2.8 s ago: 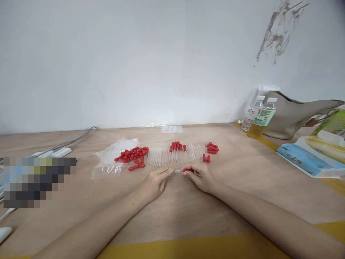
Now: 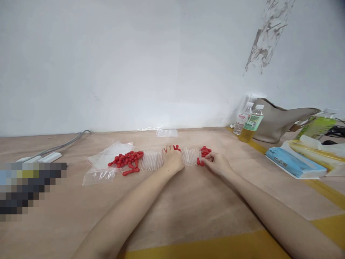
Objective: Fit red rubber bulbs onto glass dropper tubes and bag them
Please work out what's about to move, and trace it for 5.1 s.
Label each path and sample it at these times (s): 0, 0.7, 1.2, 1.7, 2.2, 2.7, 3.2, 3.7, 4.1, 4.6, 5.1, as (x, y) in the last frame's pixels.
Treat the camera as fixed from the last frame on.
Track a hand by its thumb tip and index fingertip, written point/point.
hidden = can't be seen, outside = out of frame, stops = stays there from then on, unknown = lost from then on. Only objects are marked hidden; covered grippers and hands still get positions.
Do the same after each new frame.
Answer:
red rubber bulb: (198, 161) (198, 161) (198, 161) (190, 157) (179, 169) (180, 170) (180, 172) (180, 177) (178, 177) (176, 177) (186, 147)
clear glass dropper tube: hidden hidden hidden (167, 172) (169, 171) (169, 172) (170, 174) (170, 178) (169, 178) (167, 179) (178, 159)
left hand: (182, 160)/(178, 157) (181, 160)/(176, 157) (181, 153)/(175, 155) (161, 175)/(163, 174) (163, 176)/(168, 171) (162, 176)/(168, 170) (161, 178)/(169, 173) (161, 179)/(166, 178) (165, 180)/(166, 178) (166, 180)/(167, 179) (162, 173)/(164, 169)
right hand: (203, 159)/(205, 162) (201, 161)/(205, 165) (203, 159)/(204, 163) (190, 157)/(190, 153) (179, 172)/(174, 169) (179, 173)/(175, 170) (179, 174)/(175, 174) (178, 179)/(175, 179) (176, 179)/(175, 178) (174, 180)/(172, 179) (183, 146)/(183, 146)

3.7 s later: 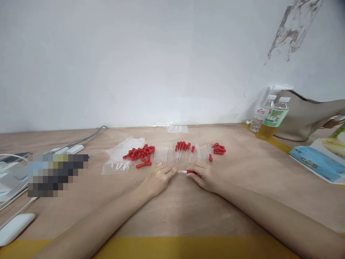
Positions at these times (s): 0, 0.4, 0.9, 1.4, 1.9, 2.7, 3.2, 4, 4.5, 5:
red rubber bulb: (191, 172) (189, 171) (187, 172) (198, 142) (186, 145) (189, 144) hidden hidden hidden hidden
clear glass dropper tube: (181, 172) (180, 172) (179, 173) (189, 154) (186, 155) (188, 155) hidden hidden hidden hidden
red rubber bulb: (211, 158) (211, 158) (211, 158) (211, 158) (211, 158) (211, 158) (211, 158) (212, 153) (212, 152) (192, 161)
clear glass dropper tube: hidden hidden hidden hidden hidden hidden hidden hidden (191, 143) (177, 165)
left hand: (172, 172)/(177, 172) (176, 173)/(177, 172) (177, 173)/(178, 173) (173, 166)/(175, 163) (179, 162)/(178, 160) (181, 163)/(179, 160) (191, 154)/(192, 153) (193, 150)/(189, 149) (190, 146)/(187, 149) (166, 169)/(172, 165)
right hand: (189, 174)/(186, 173) (187, 174)/(186, 172) (185, 174)/(182, 173) (194, 141)/(194, 141) (184, 140)/(186, 138) (197, 143)/(196, 145) (211, 156)/(214, 156) (210, 158)/(210, 156) (211, 154)/(212, 154) (191, 164)/(188, 163)

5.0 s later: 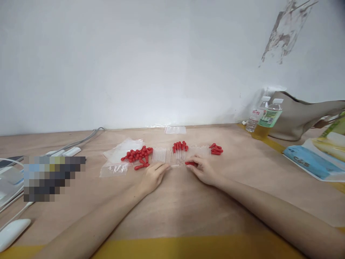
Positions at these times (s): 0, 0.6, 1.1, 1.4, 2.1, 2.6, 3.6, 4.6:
red rubber bulb: (190, 163) (187, 167) (187, 170) (187, 172) (186, 170) (185, 173) (186, 172) (184, 142)
clear glass dropper tube: (176, 166) (178, 168) (178, 170) (178, 172) (177, 170) (177, 173) (177, 172) (184, 154)
left hand: (165, 170)/(171, 166) (168, 173)/(175, 169) (165, 174)/(177, 168) (165, 174)/(177, 169) (173, 172)/(175, 169) (174, 174)/(174, 173) (174, 174)/(174, 173) (167, 172)/(166, 168)
right hand: (189, 166)/(186, 165) (187, 170)/(183, 169) (185, 171)/(182, 172) (186, 173)/(183, 174) (185, 172)/(183, 169) (183, 175)/(182, 174) (183, 176)/(180, 173) (180, 139)/(184, 140)

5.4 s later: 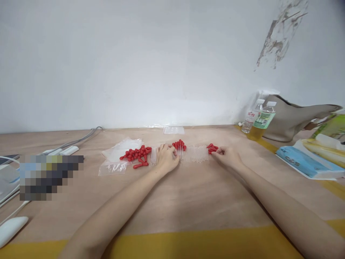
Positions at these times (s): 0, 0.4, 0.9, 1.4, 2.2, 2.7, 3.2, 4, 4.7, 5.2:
red rubber bulb: (213, 150) (216, 149) (215, 149) (216, 148) (184, 164) (185, 166) (185, 170) (182, 172) (182, 173) (197, 137)
clear glass dropper tube: hidden hidden hidden (171, 163) (174, 166) (176, 167) (176, 171) (175, 173) (175, 173) (192, 147)
left hand: (178, 155)/(176, 156) (190, 154)/(185, 152) (189, 155)/(184, 152) (163, 166)/(164, 168) (164, 171)/(171, 166) (166, 173)/(175, 166) (167, 175)/(176, 170) (170, 176)/(175, 171) (170, 176)/(174, 173) (172, 176)/(175, 168)
right hand: (214, 152)/(217, 156) (216, 150)/(216, 150) (214, 150)/(212, 150) (216, 148)/(214, 148) (185, 167)/(180, 166) (184, 169)/(180, 169) (184, 174)/(181, 174) (181, 174)/(178, 174) (181, 175)/(177, 174) (193, 140)/(191, 136)

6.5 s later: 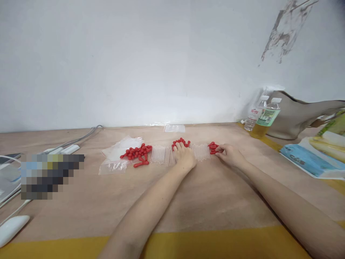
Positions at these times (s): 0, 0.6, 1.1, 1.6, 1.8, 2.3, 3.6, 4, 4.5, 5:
red rubber bulb: (217, 149) (216, 148) (193, 160) (187, 165) (186, 166) (187, 168) (186, 172) (185, 173) (197, 148) (187, 140)
clear glass dropper tube: hidden (185, 153) (170, 173) (175, 167) (176, 168) (178, 169) (177, 173) (177, 173) (185, 158) (185, 151)
left hand: (193, 156)/(186, 152) (183, 154)/(179, 157) (169, 176)/(168, 169) (171, 168)/(171, 171) (172, 168)/(172, 171) (174, 170)/(173, 172) (176, 173)/(175, 178) (176, 173)/(176, 176) (178, 176)/(179, 163) (177, 177)/(181, 172)
right hand: (217, 153)/(216, 153) (217, 151)/(217, 152) (193, 160)/(189, 161) (188, 167)/(184, 165) (187, 168)/(183, 167) (186, 170)/(181, 170) (183, 175)/(181, 175) (183, 176)/(180, 175) (193, 149)/(191, 145) (183, 139)/(184, 139)

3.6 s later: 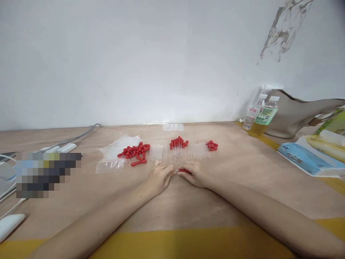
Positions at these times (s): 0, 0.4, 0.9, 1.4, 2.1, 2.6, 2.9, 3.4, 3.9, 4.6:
red rubber bulb: (183, 170) (183, 171) (194, 147) (185, 138) hidden hidden hidden hidden hidden hidden
clear glass dropper tube: (175, 171) (175, 171) (183, 156) (184, 149) hidden hidden hidden hidden hidden hidden
red rubber bulb: hidden hidden hidden hidden (212, 148) (211, 147) (212, 146) (193, 152) (182, 162) (184, 166)
left hand: (174, 171)/(173, 176) (174, 171)/(174, 174) (175, 174)/(177, 161) (175, 176)/(178, 170) (186, 153)/(185, 152) (191, 152)/(187, 149) (190, 149)/(186, 148) (163, 166)/(169, 163) (164, 167)/(172, 164) (166, 170)/(175, 166)
right hand: (181, 173)/(178, 173) (180, 174)/(177, 173) (191, 147)/(188, 143) (181, 138)/(183, 137) (216, 148)/(214, 148) (213, 149)/(212, 150) (213, 148)/(212, 149) (192, 154)/(187, 151) (181, 166)/(178, 164) (182, 168)/(180, 169)

